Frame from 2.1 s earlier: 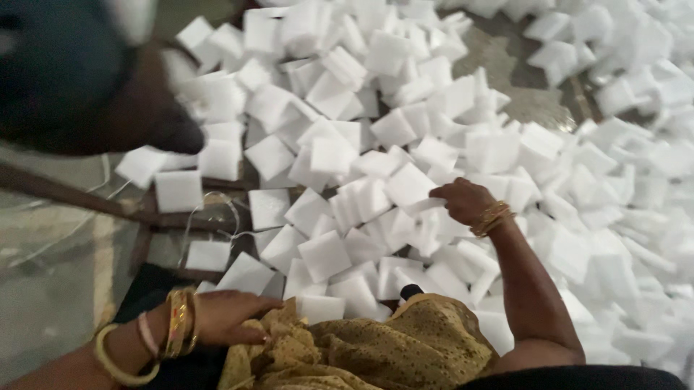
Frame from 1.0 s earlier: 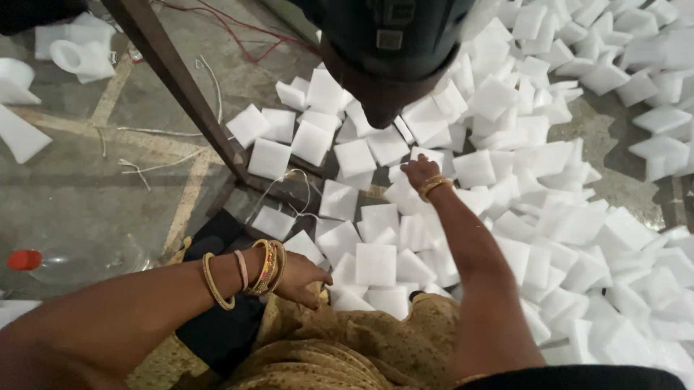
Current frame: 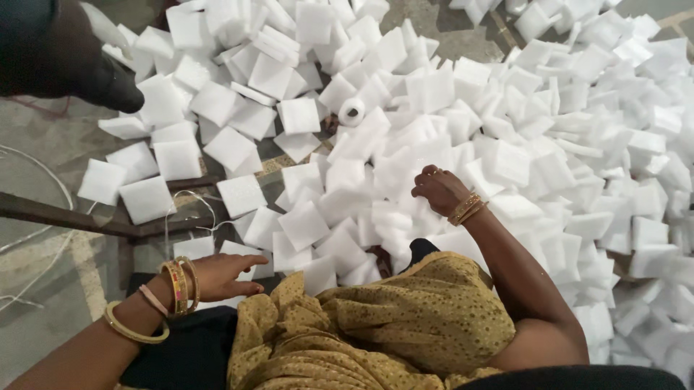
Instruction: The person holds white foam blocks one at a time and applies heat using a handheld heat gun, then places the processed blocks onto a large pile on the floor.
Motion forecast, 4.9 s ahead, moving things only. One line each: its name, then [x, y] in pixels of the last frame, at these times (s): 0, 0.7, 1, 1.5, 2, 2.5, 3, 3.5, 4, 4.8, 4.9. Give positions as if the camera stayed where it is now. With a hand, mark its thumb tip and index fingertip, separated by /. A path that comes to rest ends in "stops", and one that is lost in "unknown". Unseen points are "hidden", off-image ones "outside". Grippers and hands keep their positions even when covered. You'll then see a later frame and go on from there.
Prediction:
flat white foam square: hidden [316, 238] [316, 231] [249, 224] [235, 213] [306, 246] hidden hidden hidden hidden hidden
left hand: [262, 291]/[265, 261] [301, 256]/[299, 224] [309, 232]/[296, 222] [252, 218]/[244, 206] [249, 209]/[236, 195] [301, 245]/[314, 219] [267, 311]/[294, 262] [258, 337]/[282, 284] [256, 325]/[280, 273] [266, 302]/[284, 259] [274, 283]/[286, 244]
right hand: [434, 194]/[417, 196] [344, 237]/[331, 220] [367, 212]/[363, 199] [523, 350]/[529, 348] [455, 316]/[450, 313] [449, 278]/[451, 271] [647, 311]/[660, 307] [661, 276]/[679, 272] [625, 235]/[640, 224] [651, 223]/[677, 214] [619, 201]/[635, 195]

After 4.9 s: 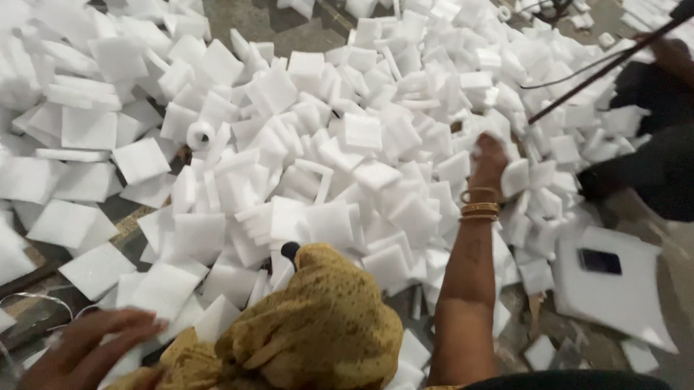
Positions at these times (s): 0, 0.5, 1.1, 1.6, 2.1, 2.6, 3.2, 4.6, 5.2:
white foam corner block: hidden [429, 136] [456, 155] [136, 270] outside outside [16, 344] outside outside
flat white foam square: hidden hidden hidden hidden [37, 307] [27, 285] [54, 303] [29, 239] outside
left hand: [156, 369]/[158, 318] [138, 372]/[130, 348] [122, 386]/[119, 351] outside/[52, 306] outside outside outside outside outside
right hand: [481, 142]/[490, 133] [438, 139]/[439, 150] [456, 163]/[456, 163] [171, 245]/[165, 233] [50, 318]/[29, 308] [54, 312]/[56, 271] [59, 306]/[32, 270] [56, 223]/[8, 217] outside

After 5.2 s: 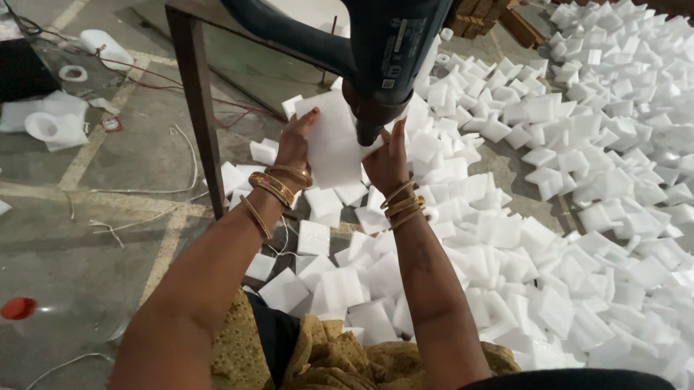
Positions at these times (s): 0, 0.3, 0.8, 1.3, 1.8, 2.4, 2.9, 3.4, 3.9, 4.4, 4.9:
white foam corner block: [330, 141] [332, 172] [319, 215] [299, 218] [307, 183] [328, 217] [364, 163] [354, 184] [322, 225] [307, 249] [316, 227]
flat white foam square: [374, 141] [365, 169] [345, 209] [325, 211] hidden hidden hidden hidden hidden hidden hidden
left hand: [314, 109]/[320, 112] [322, 147]/[326, 144] [313, 195]/[314, 186] [290, 195]/[291, 187] [266, 168]/[277, 178] [315, 184]/[301, 166] [338, 131]/[333, 110] [328, 148]/[337, 150] [302, 180]/[300, 174] [286, 170]/[284, 157] [288, 170]/[295, 181]
right hand: [397, 124]/[365, 118] [396, 165]/[364, 147] [362, 225]/[350, 191] [337, 232]/[332, 189] [315, 227]/[320, 210] [339, 222]/[348, 205] [375, 170]/[386, 154] [359, 186]/[368, 170] [329, 212]/[329, 205] [317, 227]/[312, 223] [326, 253]/[327, 231]

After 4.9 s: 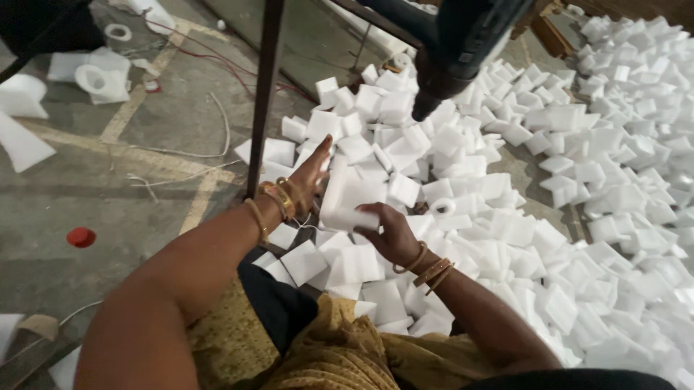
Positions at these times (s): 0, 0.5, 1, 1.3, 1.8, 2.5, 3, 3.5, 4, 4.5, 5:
white foam corner block: [349, 200] [365, 223] [344, 250] [355, 272] hidden hidden hidden hidden hidden hidden hidden
white foam corner block: hidden hidden hidden hidden hidden hidden hidden [467, 236] [313, 193] [298, 182] [314, 186]
flat white foam square: hidden hidden hidden hidden hidden hidden hidden hidden hidden [342, 256] [349, 196]
left hand: [327, 141]/[328, 154] [368, 203]/[376, 192] [354, 209]/[353, 191] [320, 223]/[318, 210] [279, 227]/[275, 214] [257, 241]/[255, 227] [264, 241]/[263, 228] [333, 231]/[339, 203] [312, 195]/[301, 182] [300, 162]/[304, 134] [313, 167]/[315, 138]
right hand: [356, 228]/[360, 206] [388, 237]/[403, 203] [364, 247]/[369, 233] [372, 265]/[380, 256] outside [538, 281]/[545, 282] [510, 276]/[525, 270] [475, 250]/[471, 245] [346, 212]/[342, 201] [353, 254]/[356, 234] [367, 186]/[359, 167]

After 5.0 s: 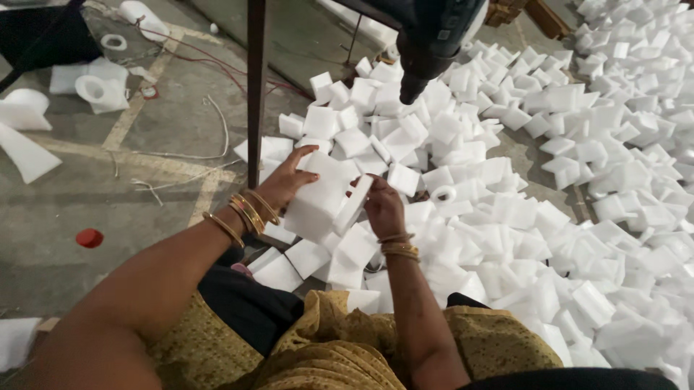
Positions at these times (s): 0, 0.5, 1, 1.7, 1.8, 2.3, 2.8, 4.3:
white foam corner block: [319, 196] [336, 195] [335, 196] [333, 201] [333, 201] [342, 195] [370, 154] [331, 192]
flat white foam square: [354, 205] [368, 194] [364, 190] [359, 197] [359, 197] [374, 191] [405, 146] [355, 183]
left hand: [316, 178]/[318, 150] [332, 182]/[325, 145] [331, 180]/[324, 146] [326, 184]/[322, 156] [326, 185]/[323, 158] [339, 174]/[336, 149] [363, 132]/[357, 104] [323, 179]/[315, 144]
right hand: [372, 194]/[362, 176] [375, 195]/[372, 177] [375, 188]/[369, 167] [367, 194]/[363, 173] [369, 194]/[364, 173] [396, 189]/[379, 169] [440, 141]/[403, 122] [370, 198]/[361, 159]

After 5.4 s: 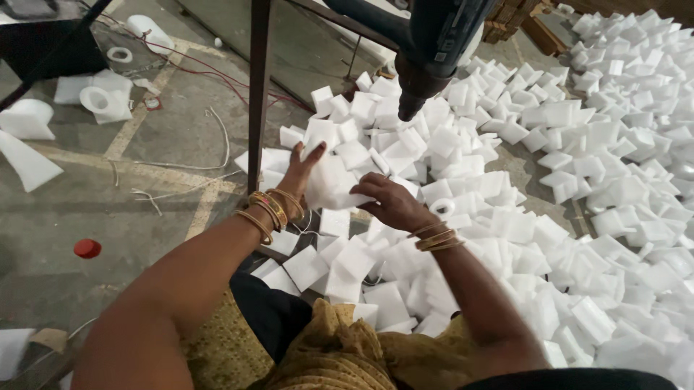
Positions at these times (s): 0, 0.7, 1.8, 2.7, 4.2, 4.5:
white foam corner block: [331, 181] [400, 164] [359, 215] [356, 227] [373, 227] [357, 271]
left hand: [325, 149]/[301, 143] [382, 119]/[391, 133] [340, 160]/[356, 180] [338, 148]/[345, 157] [356, 219]/[370, 174] [334, 239]/[344, 212]
right hand: [362, 208]/[356, 192] [417, 163]/[420, 158] [374, 195]/[370, 199] [371, 200]/[361, 209] [378, 225]/[387, 205] [372, 262]/[372, 248]

